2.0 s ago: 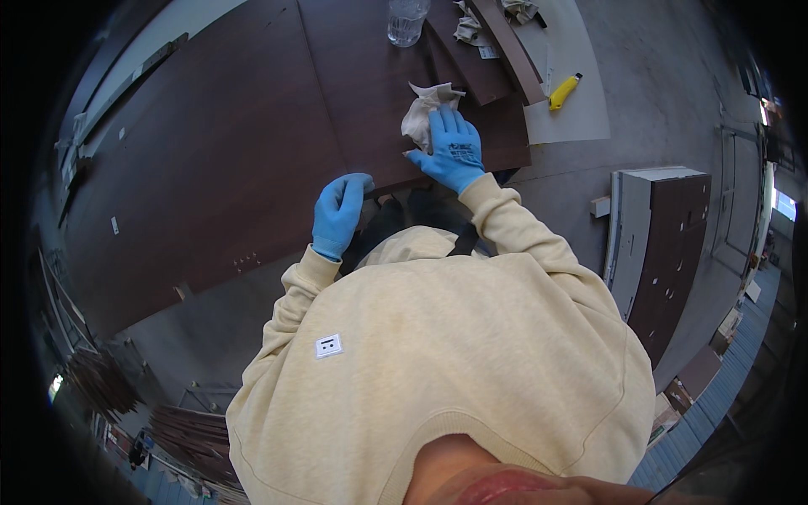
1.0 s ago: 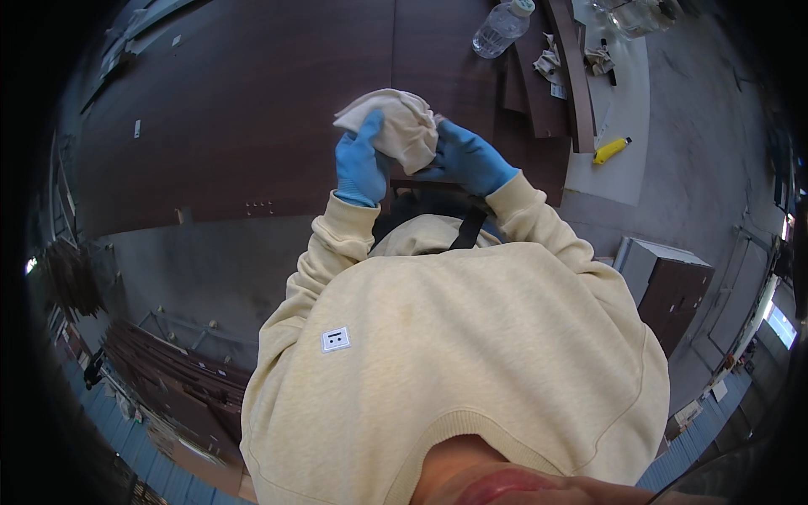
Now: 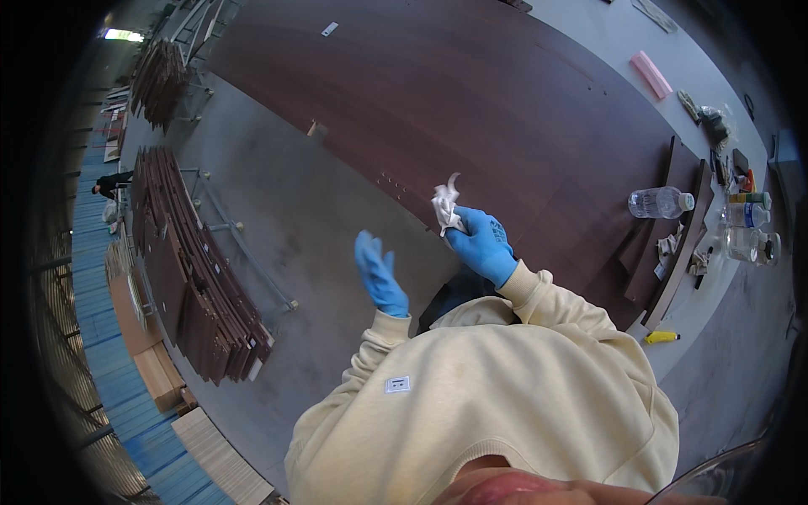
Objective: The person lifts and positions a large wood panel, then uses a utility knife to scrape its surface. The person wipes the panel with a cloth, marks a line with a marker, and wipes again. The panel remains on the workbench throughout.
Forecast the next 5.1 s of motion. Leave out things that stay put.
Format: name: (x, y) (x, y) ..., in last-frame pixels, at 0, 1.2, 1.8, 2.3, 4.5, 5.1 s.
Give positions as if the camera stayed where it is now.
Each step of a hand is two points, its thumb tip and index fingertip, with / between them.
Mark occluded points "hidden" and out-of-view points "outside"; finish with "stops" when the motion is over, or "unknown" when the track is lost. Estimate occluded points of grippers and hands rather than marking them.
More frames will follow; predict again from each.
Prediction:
white wiping cloth: (447, 207) (584, 95) (465, 61) (328, 267) (451, 204) (491, 246)
left hand: (369, 253)/(368, 235) (321, 174)/(323, 180) (292, 234)/(301, 238) (322, 243)/(332, 243) (344, 161)/(350, 164) (344, 167)/(350, 172)
right hand: (443, 232)/(445, 223) (579, 92)/(580, 88) (463, 63)/(459, 57) (318, 232)/(313, 227) (426, 215)/(434, 199) (462, 246)/(474, 235)

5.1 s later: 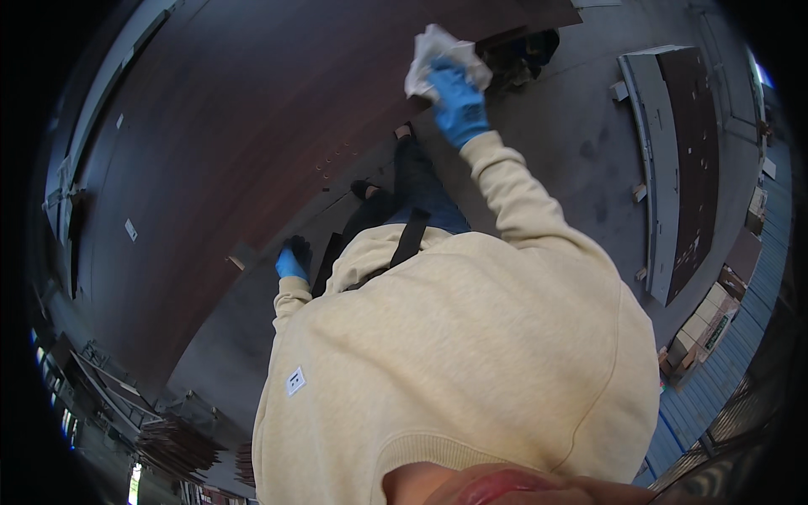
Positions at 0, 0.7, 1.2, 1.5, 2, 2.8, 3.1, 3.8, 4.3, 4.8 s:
white wiping cloth: (443, 64) outside outside outside outside outside outside (547, 27) outside (233, 57)
left hand: (288, 240)/(295, 235) (293, 244)/(301, 238) (234, 264)/(232, 283) (225, 222)/(212, 246) (226, 217)/(212, 240) (226, 223)/(213, 246) (225, 221)/(212, 245) (225, 209)/(209, 235) (227, 212)/(211, 237) (228, 216)/(213, 237)
right hand: (431, 98)/(425, 79) (375, 15)/outside outside outside outside outside outside (550, 45)/(554, 27) outside (246, 76)/(231, 69)

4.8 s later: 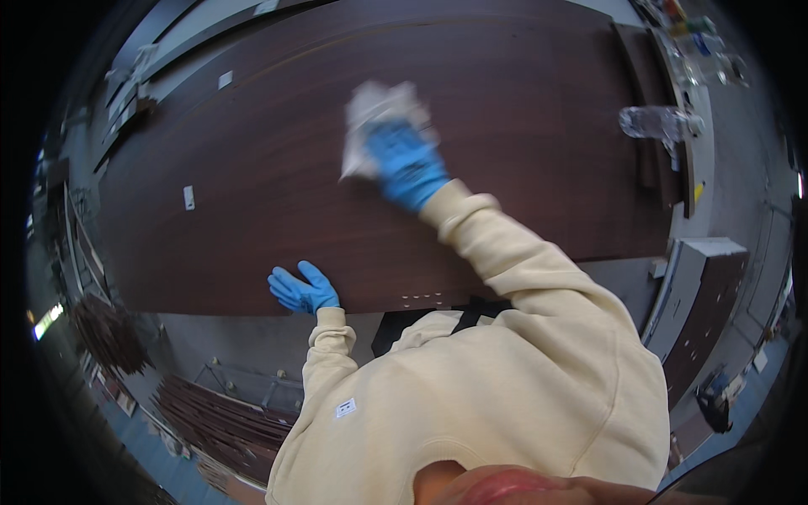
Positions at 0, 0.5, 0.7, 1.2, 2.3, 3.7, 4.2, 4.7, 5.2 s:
white wiping cloth: (383, 125) (322, 45) (191, 142) (509, 99) (222, 255) (299, 229) (361, 239) (421, 237) (545, 220)
left hand: (302, 263)/(277, 268) (213, 264)/(198, 268) (211, 246)/(195, 249) (217, 248)/(197, 251) (203, 248)/(195, 243) (206, 240)/(194, 242) stops
right hand: (386, 158)/(375, 137) (299, 58)/(308, 42) (183, 163)/(185, 141) (484, 70)/(512, 72) (230, 264)/(218, 250) (295, 246)/(287, 233) (342, 256)/(337, 237) (382, 243)/(399, 223) (523, 204)/(536, 200)

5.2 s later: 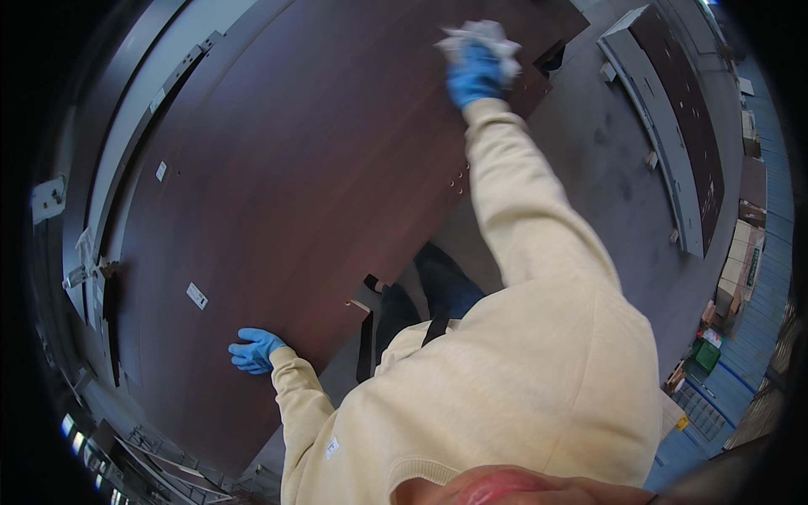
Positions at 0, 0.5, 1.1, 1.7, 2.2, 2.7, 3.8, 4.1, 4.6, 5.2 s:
white wiping cloth: (481, 52) (277, 145) (595, 102) (305, 37) (609, 119) (510, 57) (464, 68) (365, 122) (425, 124) (331, 7)
right hand: (456, 55)/(461, 47) (280, 172)/(270, 152) (580, 64)/(584, 59) (309, 49)/(298, 37) (602, 116)/(608, 113) (492, 69)/(497, 55) (451, 93)/(447, 78) (370, 148)/(361, 130) (413, 152)/(406, 132) (309, 29)/(305, 19)

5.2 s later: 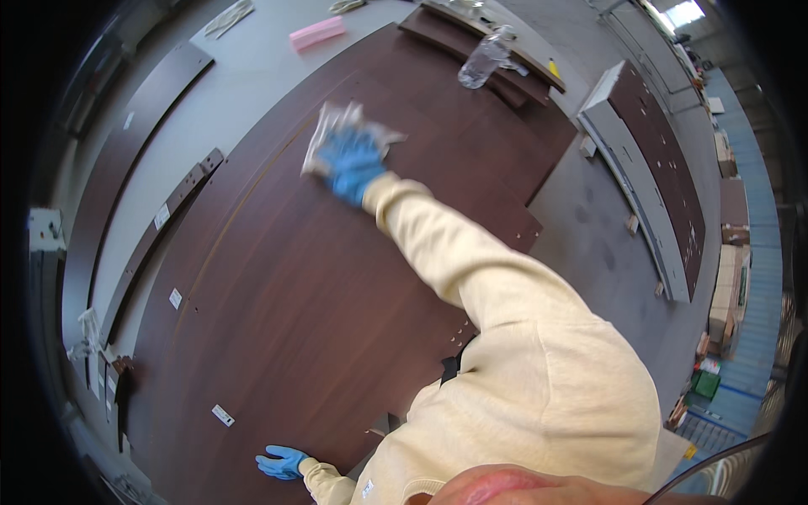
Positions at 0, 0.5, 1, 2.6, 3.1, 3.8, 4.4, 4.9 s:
white wiping cloth: (343, 139) (417, 119) (541, 282) (184, 326) (183, 341) (202, 483) (232, 499) (407, 404)
right hand: (322, 166)/(317, 149) (404, 144)/(396, 127) (559, 276)/(557, 272) (189, 331)/(192, 318) (187, 361)/(188, 346) (209, 486)/(201, 481) (237, 504)/(229, 498) (390, 403)/(403, 392)

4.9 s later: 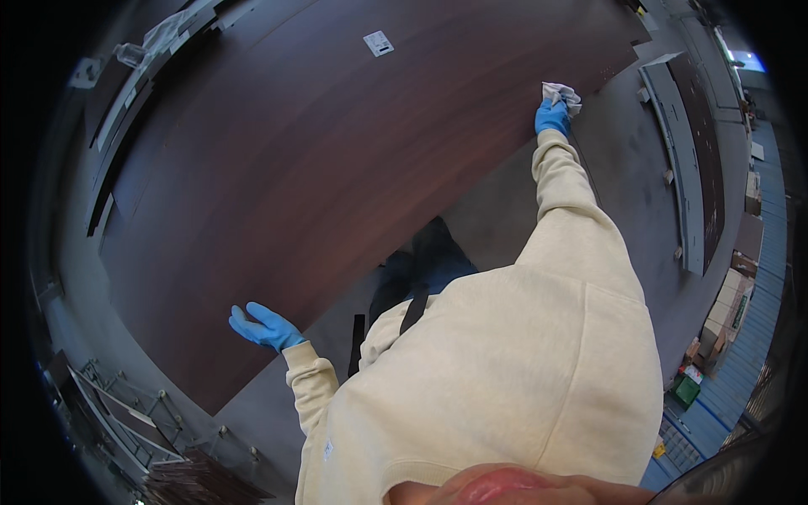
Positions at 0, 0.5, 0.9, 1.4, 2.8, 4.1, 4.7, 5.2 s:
white wiping cloth: (562, 100) (279, 211) (599, 94) (557, 35) (196, 280) (286, 311) (205, 409) (168, 319)
left hand: (251, 302)/(235, 304) (249, 269)/(229, 277) (253, 271)/(231, 279) (249, 272)/(228, 276) (206, 359)/(186, 359) (318, 407)/(326, 407) (310, 430)/(316, 429) (281, 416)/(288, 414)
right hand: (551, 92)/(557, 91) (300, 227)/(279, 215) (592, 89)/(596, 86) (541, 21)/(547, 25) (218, 299)/(204, 300) (318, 323)/(302, 335) (223, 417)/(214, 424) (186, 338)/(179, 333)

